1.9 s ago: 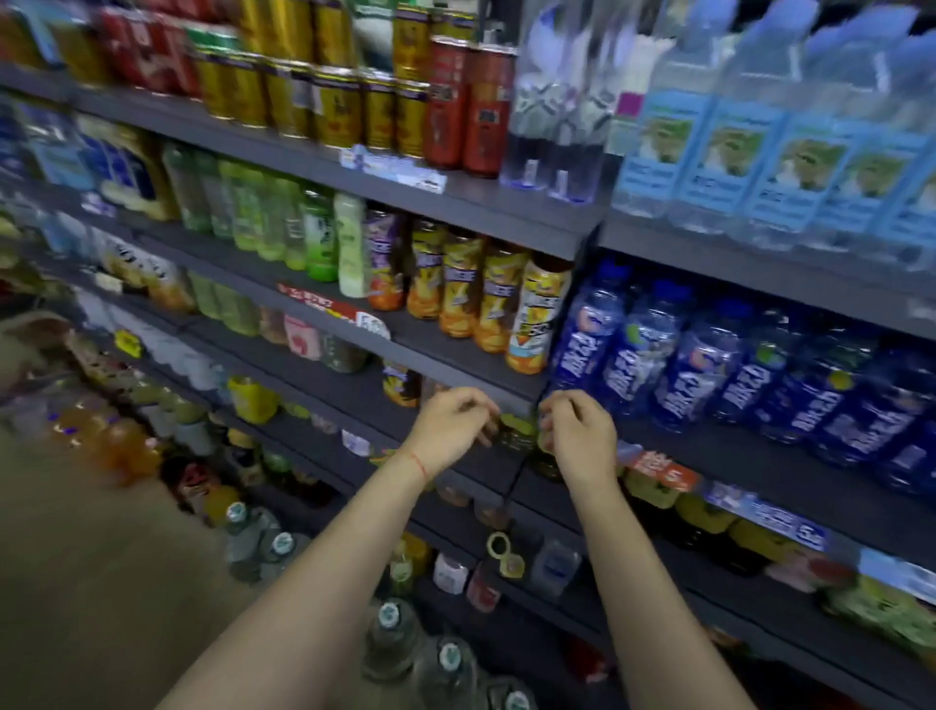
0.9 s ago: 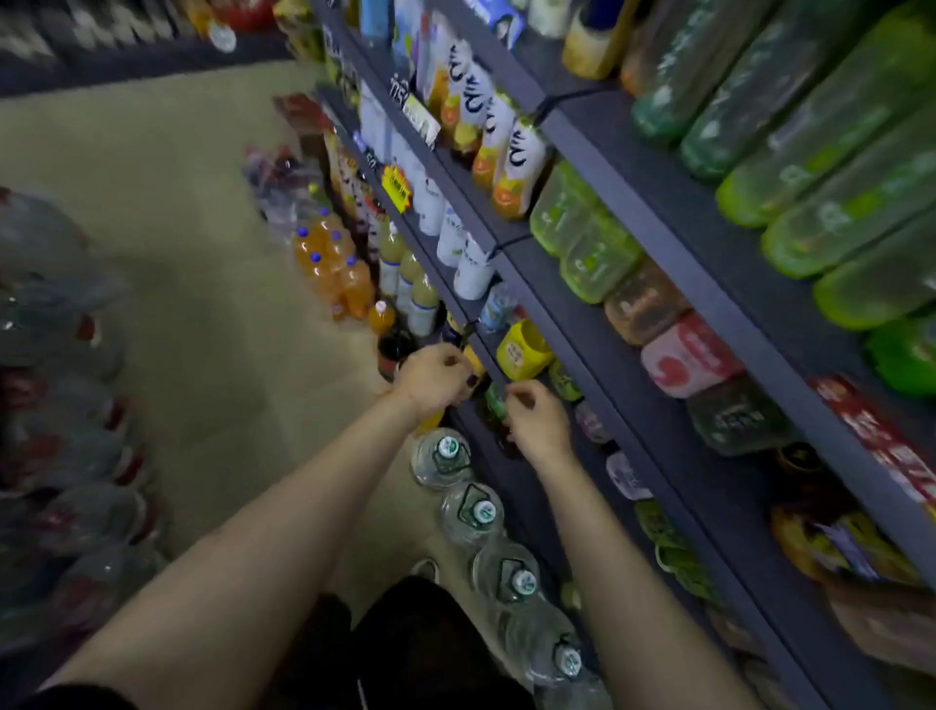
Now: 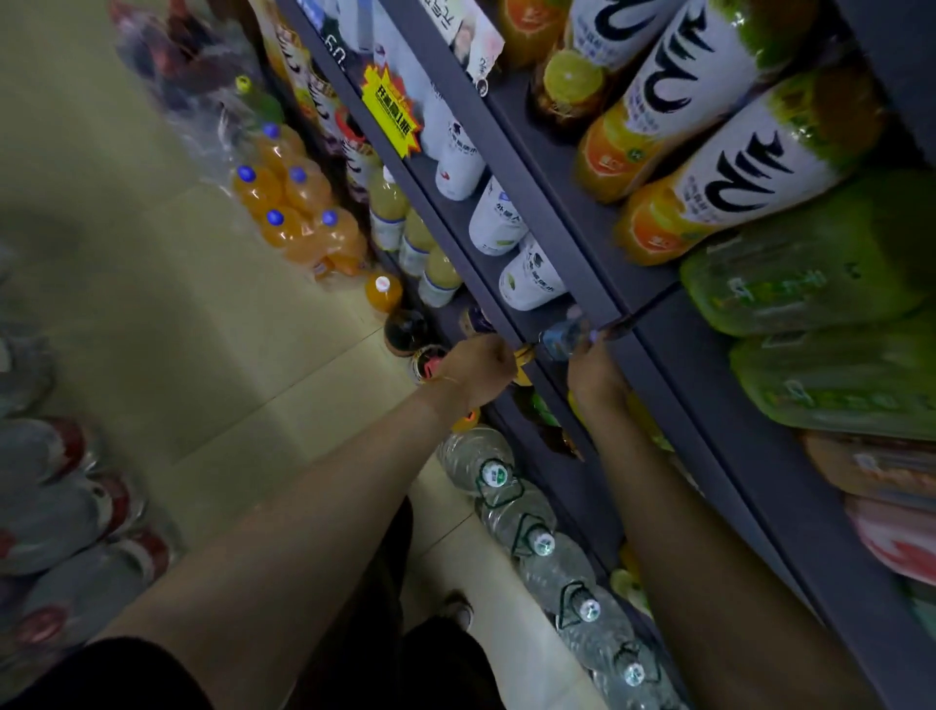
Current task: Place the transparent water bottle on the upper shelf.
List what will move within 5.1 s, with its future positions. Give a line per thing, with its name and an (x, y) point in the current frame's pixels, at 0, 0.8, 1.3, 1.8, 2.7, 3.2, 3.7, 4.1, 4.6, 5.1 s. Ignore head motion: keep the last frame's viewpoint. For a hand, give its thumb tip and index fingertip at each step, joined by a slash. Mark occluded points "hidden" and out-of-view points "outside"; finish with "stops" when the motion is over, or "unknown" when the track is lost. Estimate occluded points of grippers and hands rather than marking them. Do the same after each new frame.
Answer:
clear water bottle with blue cap and label: (562, 340) outside hidden hidden hidden hidden hidden hidden hidden hidden
left hand: (508, 359)/(507, 367) outside unknown
right hand: (596, 323)/(589, 323) outside unknown

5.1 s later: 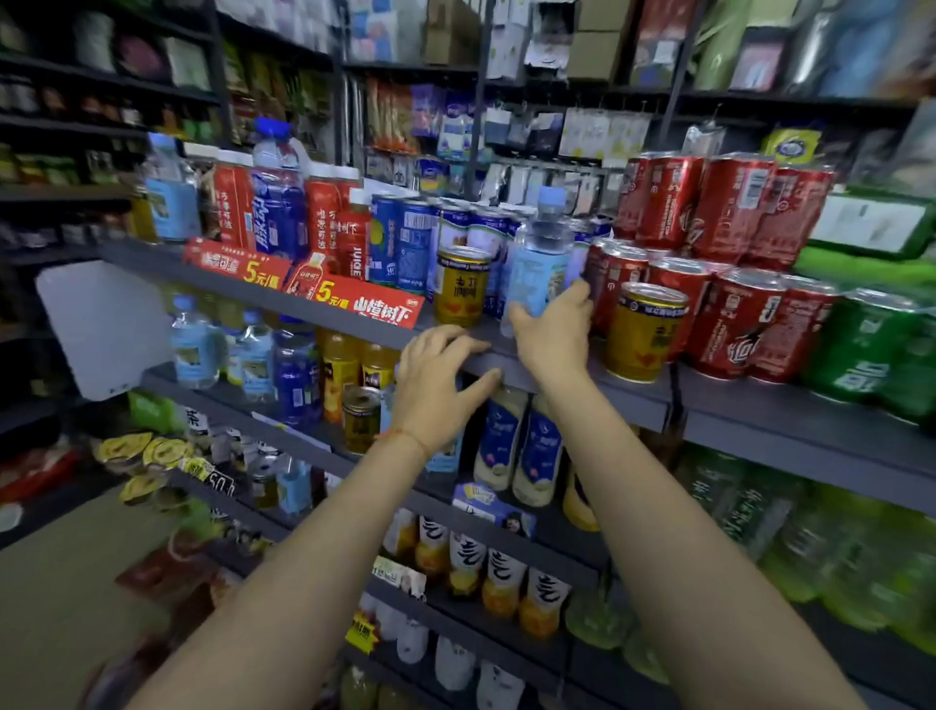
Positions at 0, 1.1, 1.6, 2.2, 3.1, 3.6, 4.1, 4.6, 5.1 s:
clear water bottle with blue cap and label: (537, 263) outside hidden hidden hidden hidden hidden hidden hidden
left hand: (495, 369)/(481, 352) outside unknown
right hand: (514, 302)/(564, 287) outside unknown

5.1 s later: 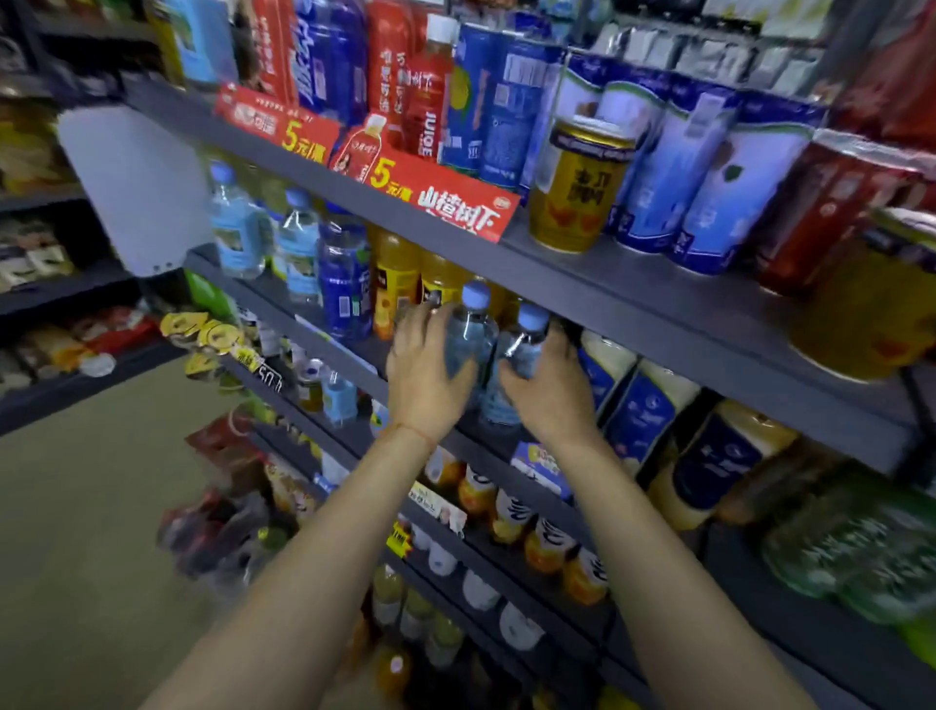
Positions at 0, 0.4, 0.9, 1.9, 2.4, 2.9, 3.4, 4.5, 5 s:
clear water bottle with blue cap and label: (515, 366) (516, 382) outside hidden hidden hidden hidden hidden hidden
left hand: (474, 356)/(448, 304) (476, 354)/(446, 299) outside unknown
right hand: (501, 360)/(545, 313) (480, 389)/(528, 354) outside unknown

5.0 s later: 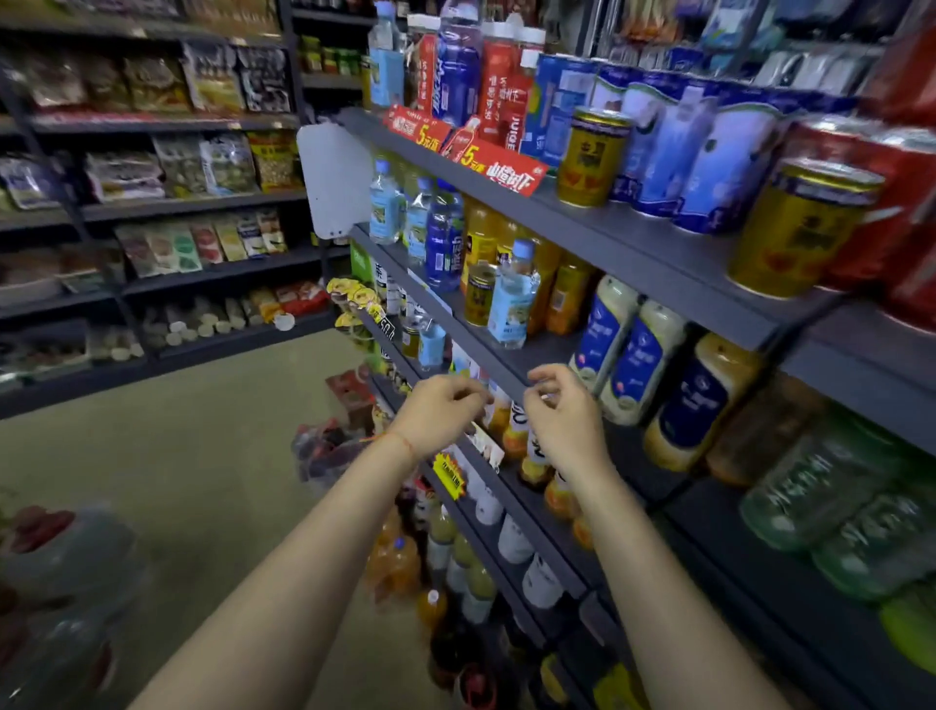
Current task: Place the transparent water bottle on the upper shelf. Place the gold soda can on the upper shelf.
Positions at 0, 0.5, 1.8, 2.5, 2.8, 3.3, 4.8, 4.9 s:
left hand: (479, 392)/(491, 404) (459, 305)/(472, 311) unknown
right hand: (530, 391)/(528, 378) (487, 303)/(513, 299) unknown

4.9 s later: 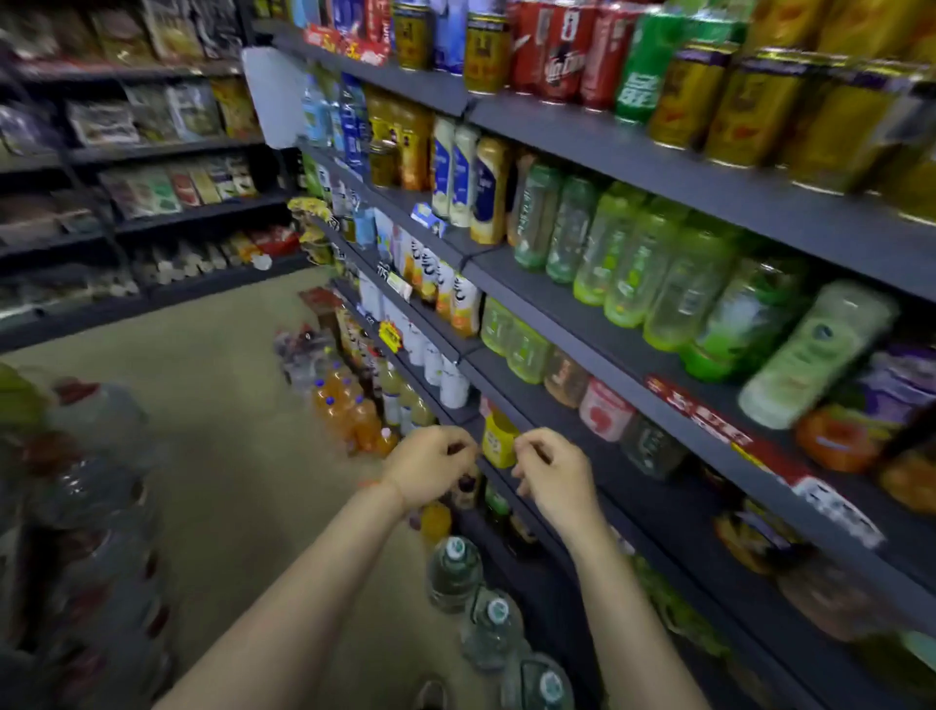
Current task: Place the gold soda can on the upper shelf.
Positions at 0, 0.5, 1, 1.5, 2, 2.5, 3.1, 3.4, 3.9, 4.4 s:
gold soda can: (383, 164) (383, 164) (383, 164) (387, 160) (392, 135) (539, 143) outside outside outside outside
left hand: (471, 449)/(479, 462) (407, 301)/(416, 305) (357, 187)/(364, 188) (390, 159)/(384, 144) (374, 120)/(399, 114) (514, 76)/(529, 93) outside (768, 123)/(812, 46) (760, 132)/(811, 41) (530, 79)/(533, 22)
right hand: (522, 445)/(513, 457) (445, 299)/(436, 302) (380, 189)/(377, 184) (381, 169)/(397, 155) (365, 149)/(394, 128) (503, 123)/(541, 116) (677, 18)/outside outside outside (612, 21)/(607, 35)

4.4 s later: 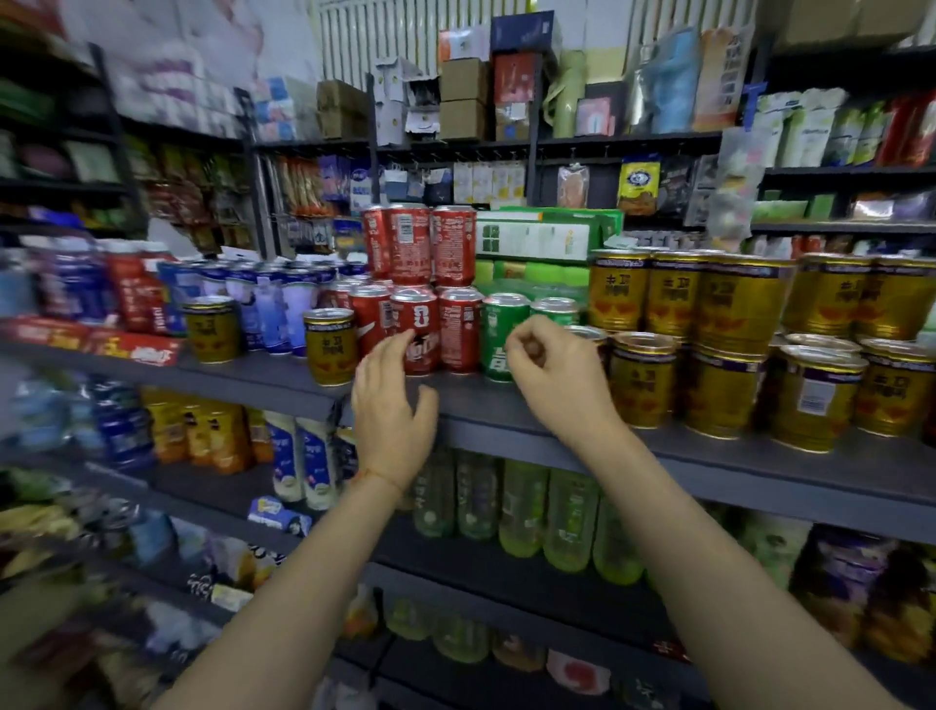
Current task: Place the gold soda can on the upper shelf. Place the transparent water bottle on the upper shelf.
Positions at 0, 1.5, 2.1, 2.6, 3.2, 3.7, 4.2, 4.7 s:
gold soda can: (332, 347) (853, 294) (881, 254) (782, 272) (778, 292) (880, 294) hidden hidden
left hand: (421, 384)/(406, 332) (841, 371)/(776, 291) (870, 406)/(844, 359) (842, 403)/(811, 356) (846, 404)/(810, 358) (845, 401)/(820, 337) (443, 544)/(452, 554) (151, 633)/(164, 642)
right hand: (510, 340)/(509, 351) (810, 333)/(879, 266) (845, 282)/(891, 235) (764, 299)/(806, 257) (805, 266)/(791, 249) (887, 306)/(867, 302) (519, 564)/(499, 575) (227, 631)/(200, 634)

